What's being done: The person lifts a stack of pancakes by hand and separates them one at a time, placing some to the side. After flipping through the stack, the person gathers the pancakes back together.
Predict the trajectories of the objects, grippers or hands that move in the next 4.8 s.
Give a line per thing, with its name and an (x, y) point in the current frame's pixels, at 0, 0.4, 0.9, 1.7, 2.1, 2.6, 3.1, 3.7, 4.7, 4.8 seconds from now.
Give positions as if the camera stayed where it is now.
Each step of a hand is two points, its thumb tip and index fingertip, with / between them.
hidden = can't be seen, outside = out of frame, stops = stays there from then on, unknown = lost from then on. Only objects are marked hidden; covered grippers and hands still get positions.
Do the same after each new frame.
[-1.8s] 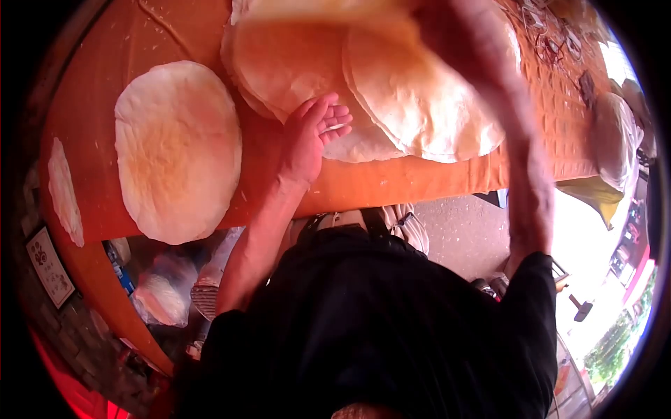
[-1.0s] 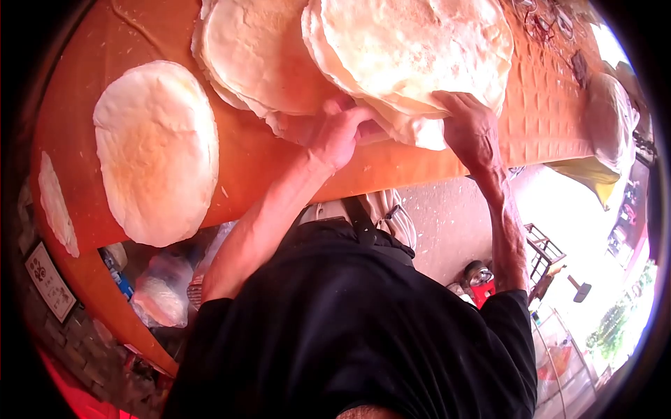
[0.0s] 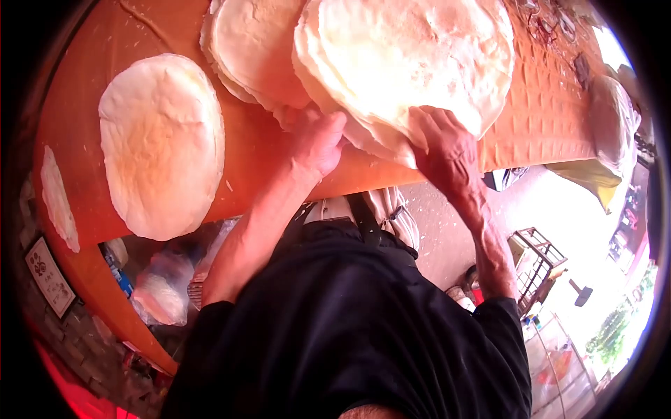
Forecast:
stack of thin pale pancakes: (404, 58) (413, 57) (499, 79) (391, 79) (387, 66) (381, 52) outside (341, 6) (311, 14) (317, 14)
left hand: (349, 109)/(345, 83) (372, 113)/(378, 95) (342, 124)/(348, 117) (316, 136)/(335, 125) (324, 140)/(344, 129) (309, 118)/(338, 108) (276, 100)/(279, 95) (271, 88)/(270, 83) (255, 59)/(283, 51) (254, 57)/(284, 49)
right hand: (409, 133)/(418, 113) (413, 118)/(412, 101) (584, 88)/(581, 85) (365, 184)/(381, 142) (378, 151)/(376, 132) (377, 134)/(373, 111) outside (369, 52)/(357, 45) (289, 71)/(302, 55) (299, 63)/(311, 51)

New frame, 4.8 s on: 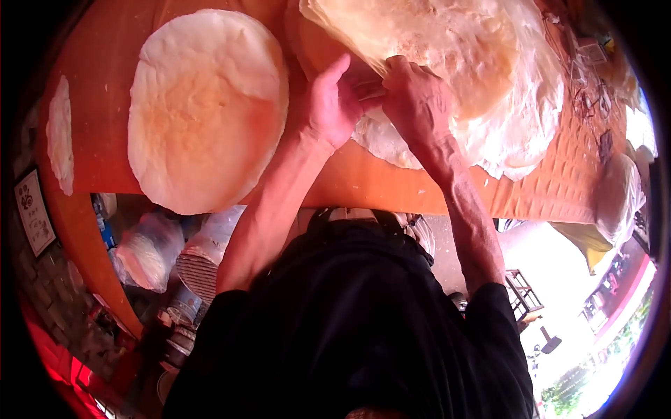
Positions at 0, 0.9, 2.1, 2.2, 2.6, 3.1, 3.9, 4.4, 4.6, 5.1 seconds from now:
stack of thin pale pancakes: (414, 42) (556, 7) (410, 33) (410, 25) (433, 32) (430, 58) (439, 63) (444, 51) (423, 84) (456, 110)
left hand: (342, 59)/(373, 62) (361, 85)/(354, 75) (331, 55)/(356, 54) (329, 54)/(354, 56) (346, 120)/(340, 113) (345, 118)/(338, 112) (356, 100)/(388, 95) (376, 109)/(398, 104) (373, 118)/(389, 101) (294, 67)/(321, 50)
right hand: (382, 82)/(396, 74) (544, 49)/(534, 36) (386, 89)/(394, 68) (411, 75)/(411, 64) (459, 89)/(437, 74) (448, 139)/(435, 123) (411, 133)/(418, 107) (456, 135)/(449, 125) (401, 172)/(400, 159) (581, 108)/(566, 86)

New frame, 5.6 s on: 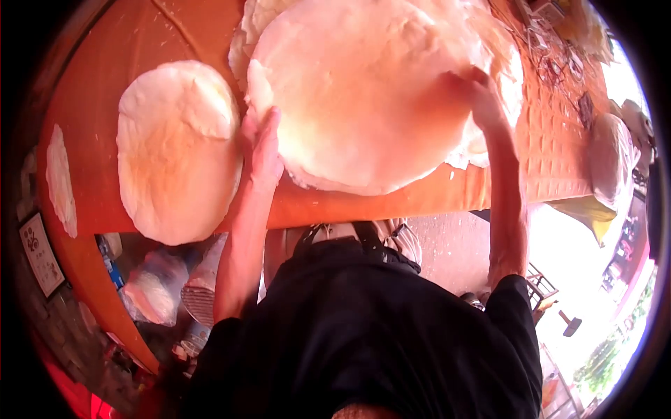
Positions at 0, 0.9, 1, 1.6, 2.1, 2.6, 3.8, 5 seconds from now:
stack of thin pale pancakes: (362, 94) (360, 90) (361, 93) (365, 91) (287, 88) (162, 169) (169, 167) (185, 142)
stack of thin browned pancakes: hidden hidden hidden hidden hidden (289, 83) (289, 83) (399, 60)
left hand: (276, 110)/(268, 97) (294, 127)/(278, 106) (291, 131)/(276, 107) (293, 114)/(282, 105) (179, 129)/(179, 115) (132, 211)/(131, 203) (128, 224)/(139, 203) (332, 155)/(355, 159)
right hand: (452, 75)/(447, 75) (475, 108)/(451, 101) (482, 100)/(455, 94) (465, 84)/(459, 84) outside (216, 108)/(228, 107) (203, 111)/(219, 79) (456, 85)/(451, 75)

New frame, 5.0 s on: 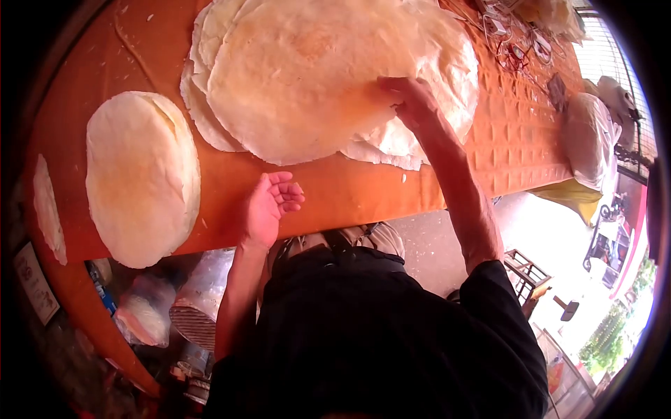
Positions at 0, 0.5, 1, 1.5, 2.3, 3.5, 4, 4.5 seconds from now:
stack of thin browned pancakes: (315, 73) (332, 100) (371, 45) (336, 65) outside (316, 52) (350, 49) (387, 74)
left hand: (265, 175)/(289, 176) (261, 132)/(296, 113) (299, 117)/(314, 108) (275, 129)/(303, 124) (303, 101)/(314, 105) (265, 92)/(296, 86) (324, 128)/(329, 128) (377, 136)/(381, 139)
right hand: (385, 87)/(382, 76) (403, 134)/(434, 90) (476, 52)/(469, 34) (380, 116)/(373, 113) unknown

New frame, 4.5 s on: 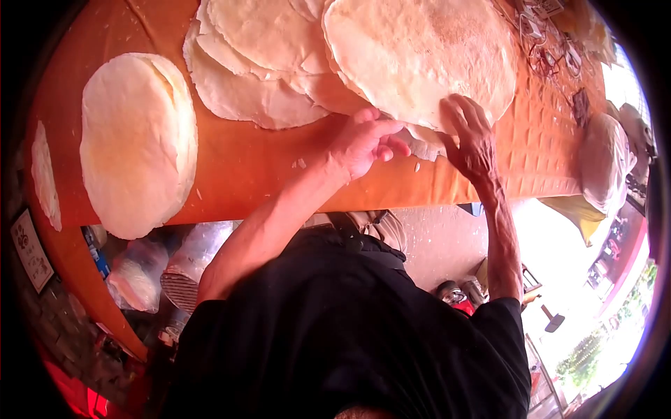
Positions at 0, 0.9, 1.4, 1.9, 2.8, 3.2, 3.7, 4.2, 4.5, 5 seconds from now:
stack of thin browned pancakes: (419, 54) outside outside outside outside outside outside outside outside (297, 7)
left hand: (399, 120)/(403, 124) (312, 45)/(316, 39) (315, 17)/(316, 14) (332, 18)/(345, 24) (325, 33)/(334, 35) (346, 36)/(353, 35) (365, 42)/(368, 40) (321, 63)/(324, 55) (246, 77)/(252, 71) (250, 62)/(263, 61)
right hand: (447, 127)/(448, 102) (457, 19)/(468, 25) (411, 28)/(411, 29) (380, 16)/(387, 17) (383, 24)/(378, 17) (382, 42)/(379, 16) (391, 45)/(390, 17) outside (341, 30)/(339, 34) (276, 47)/(280, 45)

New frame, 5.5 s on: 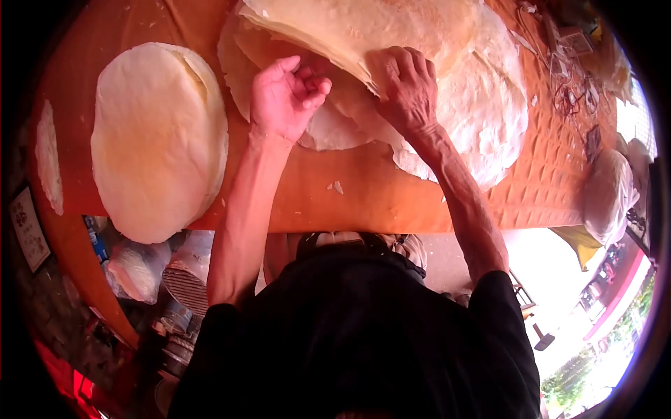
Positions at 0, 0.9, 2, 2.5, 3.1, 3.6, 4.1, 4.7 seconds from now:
stack of thin browned pancakes: (362, 29) (347, 26) hidden hidden (351, 83) (382, 97) (386, 102) (381, 110)
left hand: (288, 60)/(303, 65) (274, 77)/(278, 74) (319, 87)/(324, 84) (359, 84)/(367, 87) (247, 100)/(260, 81) (252, 103)/(270, 90) (254, 103)/(270, 87) (256, 96)/(265, 90)
right hand: (377, 84)/(377, 54) (334, 72)/(333, 71) outside outside (387, 170)/(391, 166) (477, 71)/(474, 77) (481, 89)/(478, 94) (477, 123)/(464, 113)

